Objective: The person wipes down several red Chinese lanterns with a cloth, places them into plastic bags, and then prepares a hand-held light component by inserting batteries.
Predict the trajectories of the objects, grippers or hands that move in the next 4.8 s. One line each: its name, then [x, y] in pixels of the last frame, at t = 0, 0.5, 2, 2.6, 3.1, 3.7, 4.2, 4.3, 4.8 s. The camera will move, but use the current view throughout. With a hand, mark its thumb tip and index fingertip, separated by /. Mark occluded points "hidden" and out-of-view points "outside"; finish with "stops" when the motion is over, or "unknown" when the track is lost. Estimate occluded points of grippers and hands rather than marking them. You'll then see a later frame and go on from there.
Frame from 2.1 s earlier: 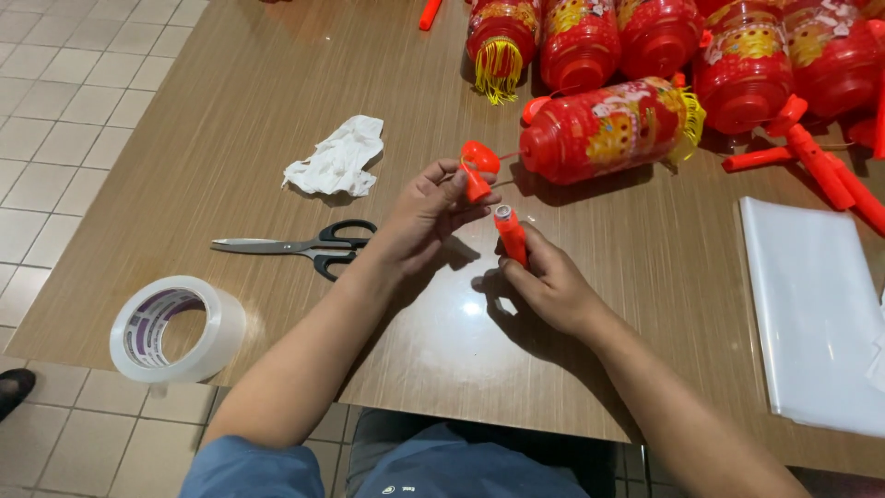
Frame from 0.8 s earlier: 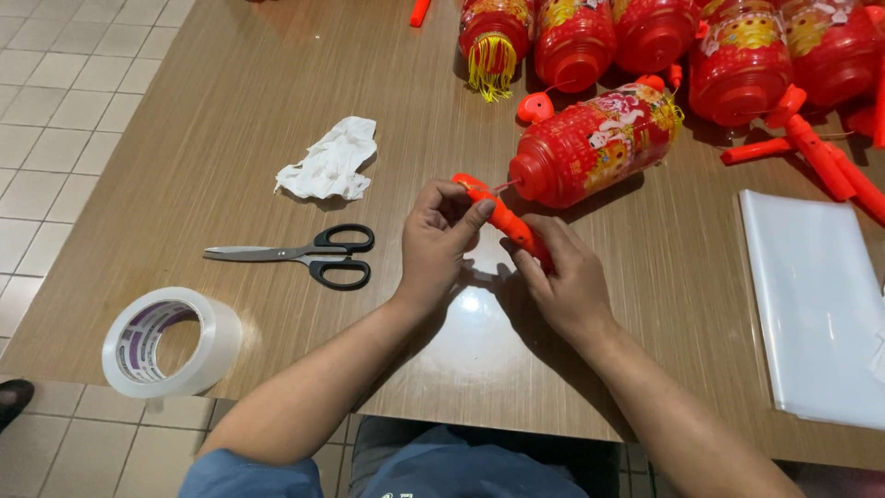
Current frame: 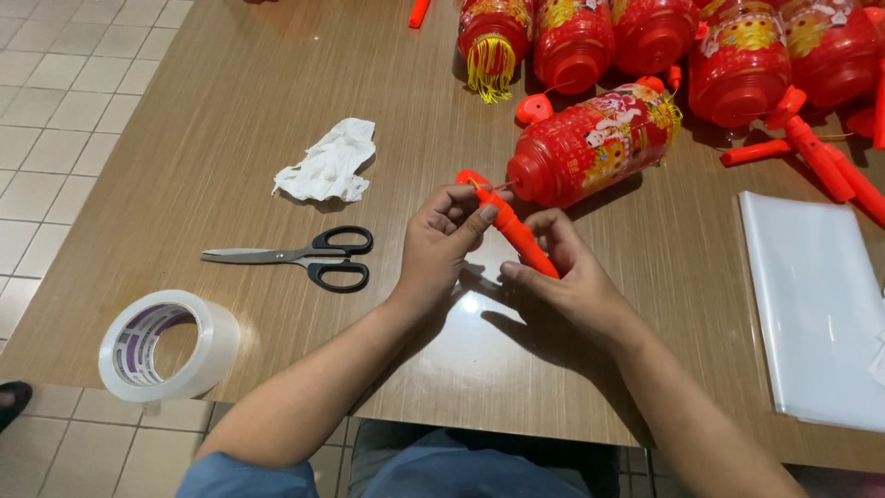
orange tube handle: [526, 242] [518, 231] [514, 229] [527, 234] [523, 235] [517, 243] [525, 261] [525, 259] [522, 267]
left hand: [497, 205]/[489, 190] [486, 195]/[482, 174] [475, 191]/[473, 171] [480, 196]/[479, 175] [484, 199]/[479, 181] [508, 216]/[487, 209] [499, 214]/[497, 205] stops
right hand: [506, 265]/[516, 237] [528, 236]/[513, 231] [531, 234]/[514, 228] [518, 247]/[522, 231] [513, 245]/[524, 224] [517, 243]/[503, 255] [530, 237]/[496, 237] [530, 238]/[498, 239] [523, 248]/[499, 250]

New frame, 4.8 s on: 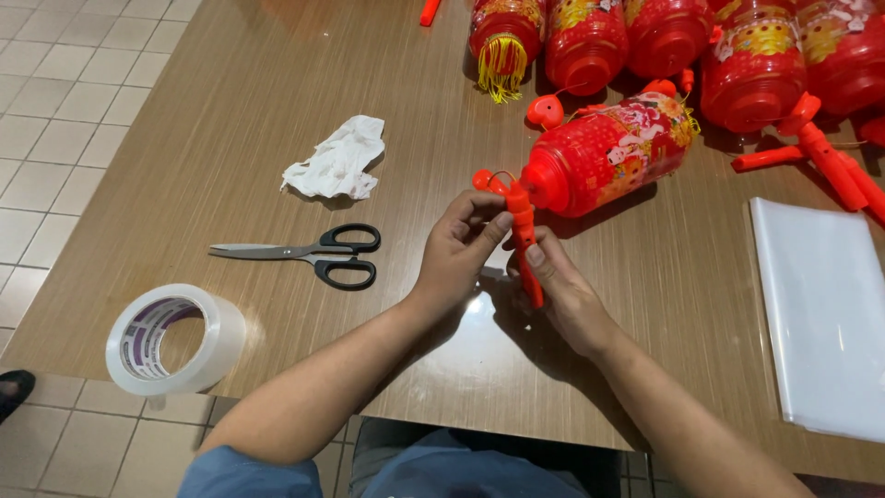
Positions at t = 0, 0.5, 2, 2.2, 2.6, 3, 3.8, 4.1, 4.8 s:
orange tube handle: [528, 266] [520, 263] [520, 264] [520, 264] [520, 264] [520, 264] [520, 264] [520, 250] [518, 235]
orange handle cap with rounded head: [499, 187] [496, 186] [497, 187] [497, 187] [497, 187] [497, 187] [497, 188] [486, 189] [478, 181]
left hand: [512, 214]/[509, 203] [511, 217]/[515, 204] [514, 217]/[517, 206] [515, 218]/[517, 206] [515, 218]/[517, 207] [514, 218]/[517, 207] [510, 217]/[513, 206] [517, 211]/[518, 204] [479, 196]/[503, 171]
right hand: [530, 246]/[505, 248] [515, 268]/[501, 246] [516, 266]/[492, 241] [515, 266]/[492, 239] [516, 266]/[492, 240] [516, 265]/[490, 239] [521, 260]/[493, 238] [504, 266]/[512, 237] [521, 264]/[516, 251]

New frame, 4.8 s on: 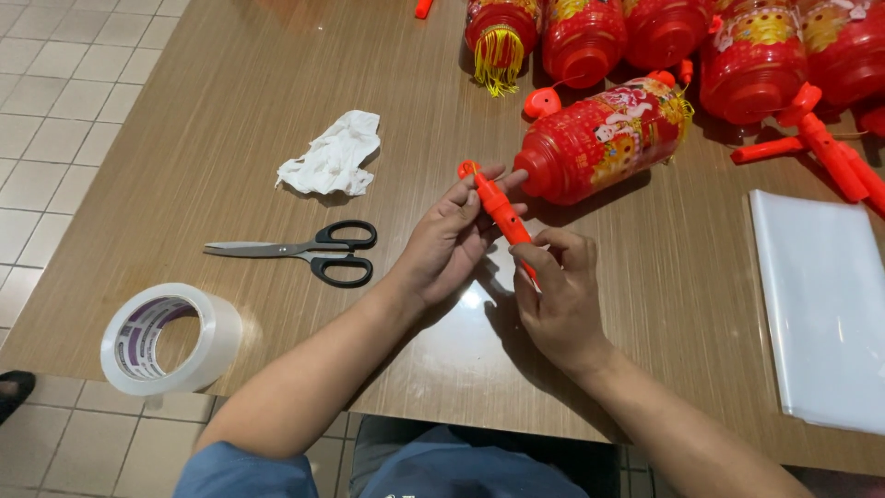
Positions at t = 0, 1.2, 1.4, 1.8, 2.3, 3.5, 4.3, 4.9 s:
orange tube handle: [516, 231] [531, 236] [534, 234] [531, 238] [530, 239] [516, 256] [524, 253] [516, 256]
orange handle cap with rounded head: [476, 177] [481, 178] [479, 178] [478, 177] [480, 177] [485, 188] stops
left hand: [477, 192]/[501, 166] [491, 191]/[501, 175] [491, 192]/[500, 178] [489, 191]/[500, 175] [492, 194]/[505, 176] [503, 199]/[502, 201] [521, 211]/[509, 205] [516, 210]/[487, 214]
right hand: [520, 260]/[514, 247] [521, 249]/[534, 222] [524, 245]/[532, 215] [519, 246]/[540, 202] [518, 247]/[525, 204] [504, 261]/[499, 262] [508, 265]/[506, 261] [503, 269]/[508, 257]

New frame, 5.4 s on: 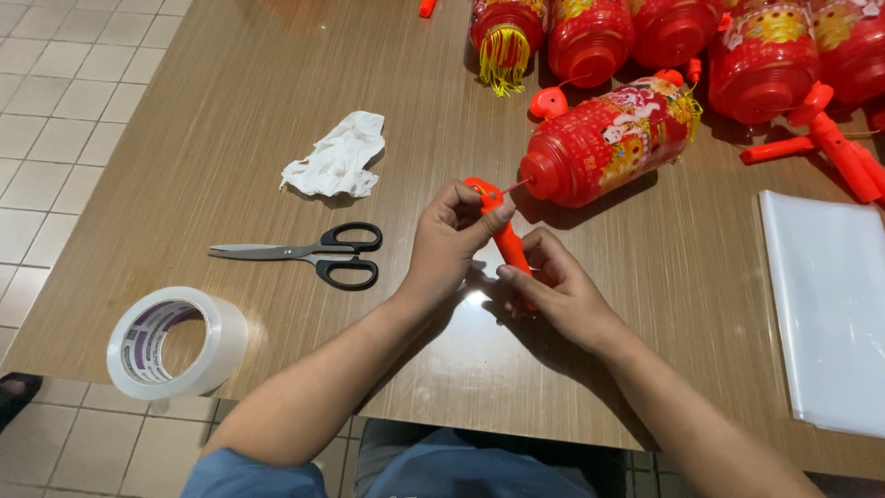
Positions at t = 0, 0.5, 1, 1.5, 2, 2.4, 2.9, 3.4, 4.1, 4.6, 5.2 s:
orange tube handle: [514, 257] [513, 271] [516, 265] [520, 272] [513, 266] [508, 273] [513, 259] [533, 249] [531, 252] [524, 260] [525, 255]
orange handle cap with rounded head: [485, 194] [485, 190] [484, 189] [488, 190] [485, 188] [482, 188] [476, 187] [472, 206] [460, 203] stops
red lantern with yellow tassel: [607, 142] [607, 142] [607, 142] [607, 142] [607, 142] [610, 144] [607, 137] [598, 126] stops
blue and silver battery: hidden hidden hidden hidden hidden hidden [513, 217] [534, 199] [531, 206] [521, 225] [514, 227]
left hand: [515, 203]/[489, 207] [507, 196]/[500, 198] [517, 210]/[513, 211] [509, 192]/[509, 202] [519, 212]/[501, 212] [514, 202]/[537, 196] [493, 185]/[494, 190] [490, 254]/[471, 254] [513, 221]/[501, 208] [528, 244]/[521, 219] [527, 240]/[520, 226]
right hand: [505, 274]/[506, 264] [515, 259]/[486, 258] [499, 274]/[509, 266] [528, 250]/[493, 259] [502, 272]/[499, 258] [507, 266]/[489, 251] [503, 266]/[499, 247] [527, 248]/[521, 229] [526, 254]/[521, 236] [513, 271]/[510, 253] [513, 272]/[509, 253]

